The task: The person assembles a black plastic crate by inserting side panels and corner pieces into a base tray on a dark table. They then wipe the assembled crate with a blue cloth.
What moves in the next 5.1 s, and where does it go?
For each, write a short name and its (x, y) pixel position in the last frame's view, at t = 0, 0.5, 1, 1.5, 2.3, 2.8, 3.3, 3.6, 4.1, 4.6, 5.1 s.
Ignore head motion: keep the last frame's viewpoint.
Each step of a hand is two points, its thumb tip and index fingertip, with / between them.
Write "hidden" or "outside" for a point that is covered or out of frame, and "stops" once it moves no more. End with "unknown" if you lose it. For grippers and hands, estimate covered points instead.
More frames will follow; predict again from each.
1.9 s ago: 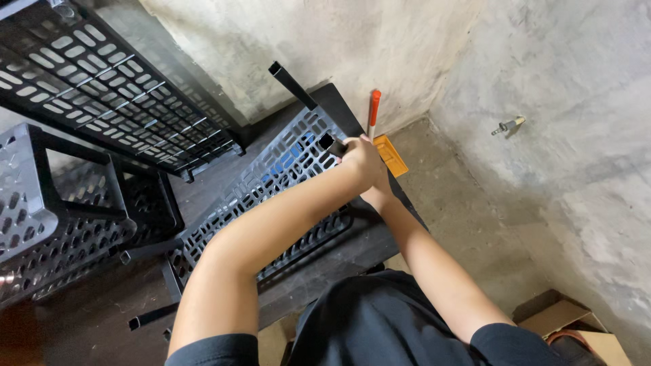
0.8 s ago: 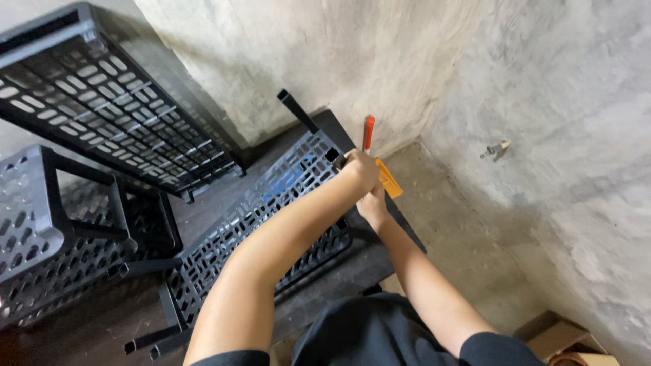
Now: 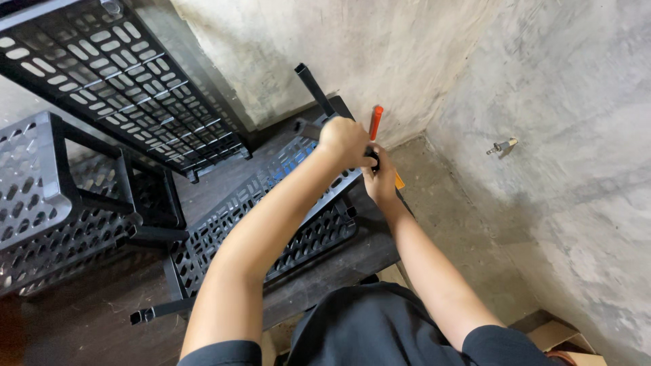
black slotted plastic shelf panel: (275, 193) (283, 212) (289, 205) (279, 208) (293, 200) (281, 208) (305, 195) (295, 191) (273, 188) (265, 186) (264, 200)
black square plastic tube: (331, 137) (294, 162) (268, 198) (298, 143) (298, 135) (238, 195) (213, 240) (188, 243) (151, 251) (147, 264) (165, 260)
left hand: (369, 168)/(347, 150) (305, 165)/(295, 147) (275, 202)/(265, 187) (310, 145)/(298, 133) (309, 139)/(297, 138) (244, 195)/(233, 196) (221, 234)/(220, 238) (196, 232)/(193, 235) (166, 240)/(166, 240) (158, 252)/(161, 250) (170, 247)/(166, 247)
right hand: (363, 159)/(370, 146) (378, 161)/(381, 148) (388, 160)/(391, 150) (374, 158)/(385, 149) (338, 121)/(352, 111) (345, 114)/(351, 115) (373, 111)/(380, 111) (394, 108)/(404, 98) (389, 117)/(399, 101) (389, 124)/(404, 119) (367, 150)/(372, 145)

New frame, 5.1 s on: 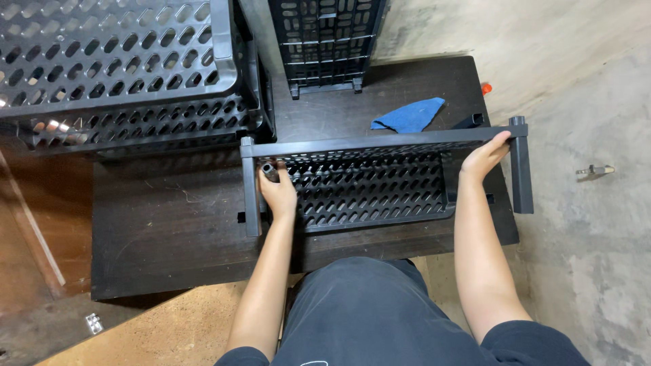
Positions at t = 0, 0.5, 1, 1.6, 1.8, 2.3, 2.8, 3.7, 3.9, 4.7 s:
black slotted plastic shelf panel: (384, 148) (382, 147) (379, 150) (367, 144) (367, 140) (363, 140) (362, 144) (354, 141) stops
black square plastic tube: (272, 174) (327, 192) (335, 203) (353, 189) (354, 209) stops
black square plastic tube: (521, 175) (521, 175) (521, 175) (521, 175) (521, 175) (543, 128) (525, 144) (512, 156) (511, 157) (507, 169)
left hand: (282, 163)/(273, 161) (318, 170)/(316, 172) (316, 184)/(318, 183) (350, 185)/(335, 176) (416, 172)/(419, 159) (477, 129)/(479, 114) (472, 133)/(497, 107) (469, 133)/(494, 108) stops
right hand: (508, 134)/(501, 131) (444, 145)/(477, 138) (436, 149)/(468, 138) (429, 151)/(466, 135) (439, 152)/(465, 137) (493, 134)/(503, 125) (484, 132)/(501, 116) (486, 125)/(475, 137) (487, 123)/(474, 137) (492, 124)/(471, 136)

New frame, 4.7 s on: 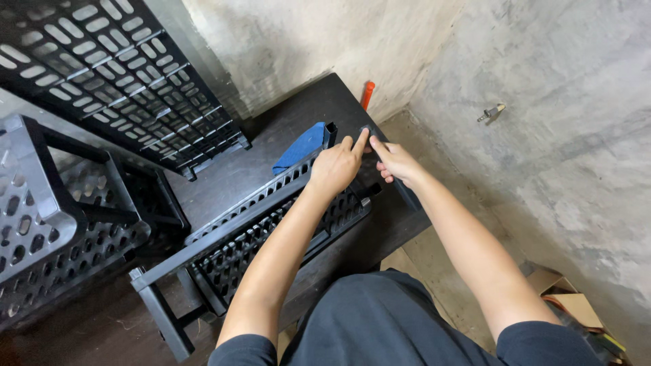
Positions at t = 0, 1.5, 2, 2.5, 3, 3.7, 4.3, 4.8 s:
black slotted plastic shelf panel: (256, 211) (262, 210) (267, 209) (307, 171) (317, 166) (317, 182) stops
black square plastic tube: (400, 179) (299, 247) (256, 282) stops
left hand: (355, 156)/(365, 129) (235, 239)/(218, 225) (248, 227)/(236, 209) (209, 230)/(184, 214) (232, 229)/(222, 222) (220, 229)/(226, 228) (228, 232)/(236, 238) (233, 233)/(231, 225)
right hand: (374, 137)/(365, 153) (285, 267)/(270, 258) (269, 221)/(264, 201) (299, 159)/(304, 142) (302, 132)/(317, 125) (273, 169)/(272, 154) (279, 176)/(274, 158) (287, 174)/(281, 155)

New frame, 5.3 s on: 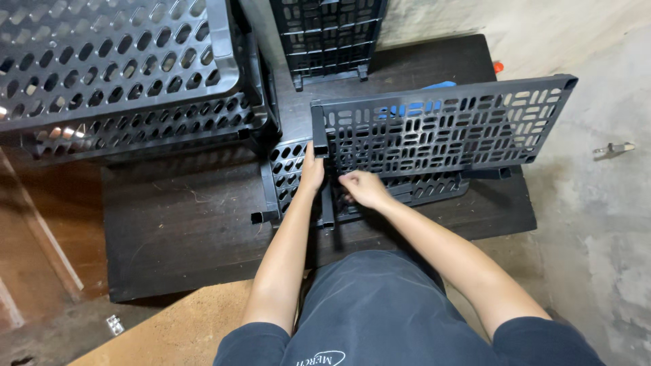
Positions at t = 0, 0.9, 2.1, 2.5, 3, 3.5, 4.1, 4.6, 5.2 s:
black slotted plastic shelf panel: (435, 130) (434, 129) (436, 130) (436, 127) (436, 128) (435, 127) (438, 129) (437, 132) (458, 107)
black square plastic tube: (328, 203) (311, 200) (337, 177) (395, 168) (394, 175) (386, 180) (374, 201) stops
black square plastic tube: (319, 132) (319, 132) (319, 132) (319, 132) (319, 132) (319, 132) (319, 132) (317, 149) (334, 178)
left hand: (319, 150)/(318, 136) (320, 150)/(327, 147) (320, 149)/(321, 140) (319, 146)/(323, 145) (320, 147)/(323, 149) (319, 145)/(319, 135) (320, 150)/(320, 139) (304, 144)/(318, 137) (309, 110)/(322, 103)
right hand: (343, 176)/(342, 180) (326, 173)/(321, 183) (346, 185)/(346, 173) (362, 197)/(352, 188) (363, 204)/(353, 191) (371, 200)/(364, 186) (355, 143)/(344, 149) (315, 114)/(310, 124) (325, 134)/(318, 143)

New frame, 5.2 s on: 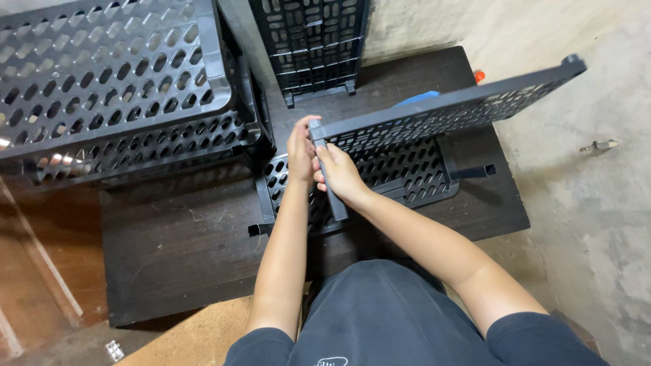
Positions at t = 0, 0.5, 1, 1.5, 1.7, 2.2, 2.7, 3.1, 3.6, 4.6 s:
black slotted plastic shelf panel: (442, 114) (447, 117) (447, 113) (449, 114) (447, 115) (448, 113) (445, 110) (446, 133) stops
black square plastic tube: (331, 183) (332, 190) (332, 193) (331, 190) (332, 192) (333, 195) (335, 201) (340, 175) (361, 182) (379, 184)
left hand: (303, 126)/(315, 118) (317, 136)/(322, 129) (312, 140)/(324, 138) (312, 141)/(323, 139) (312, 142)/(324, 141) (312, 144)/(323, 143) (313, 145)/(323, 142) (312, 144)/(322, 141) (308, 141)/(318, 141) (304, 146)/(321, 143)
right hand: (319, 147)/(314, 156) (326, 149)/(318, 161) (317, 153)/(319, 169) (320, 153)/(318, 168) (324, 151)/(317, 168) (319, 152)/(320, 173) (319, 152)/(320, 174) (328, 171)/(330, 171) (352, 191)/(344, 184) (463, 130)/(477, 106)

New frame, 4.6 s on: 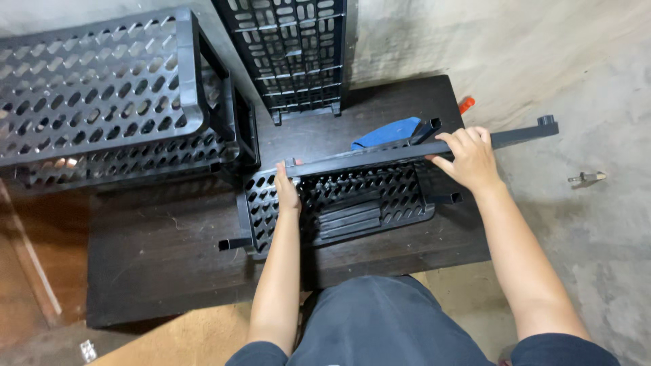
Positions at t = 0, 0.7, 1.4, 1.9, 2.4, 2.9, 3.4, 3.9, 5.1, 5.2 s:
black slotted plastic shelf panel: (417, 153) (426, 106) (423, 24) (425, 23) (405, 19) (410, 12) stops
left hand: (278, 165)/(296, 162) (278, 170)/(311, 161) (376, 75)/(360, 43) (392, 48)/(372, 20) (401, 39)/(362, 16) (403, 46)/(365, 22) (401, 74)/(376, 48) (367, 159)/(352, 142) (325, 218)/(311, 210) (323, 217)/(311, 210)
right hand: (426, 157)/(437, 134) (460, 101)/(477, 69) (456, 59)/(466, 44) (432, 65)/(458, 44) (426, 55)/(453, 33) (427, 53)/(466, 26) (408, 69)/(432, 40) (370, 158)/(374, 134) (365, 211)/(377, 193) (367, 208)/(377, 192)

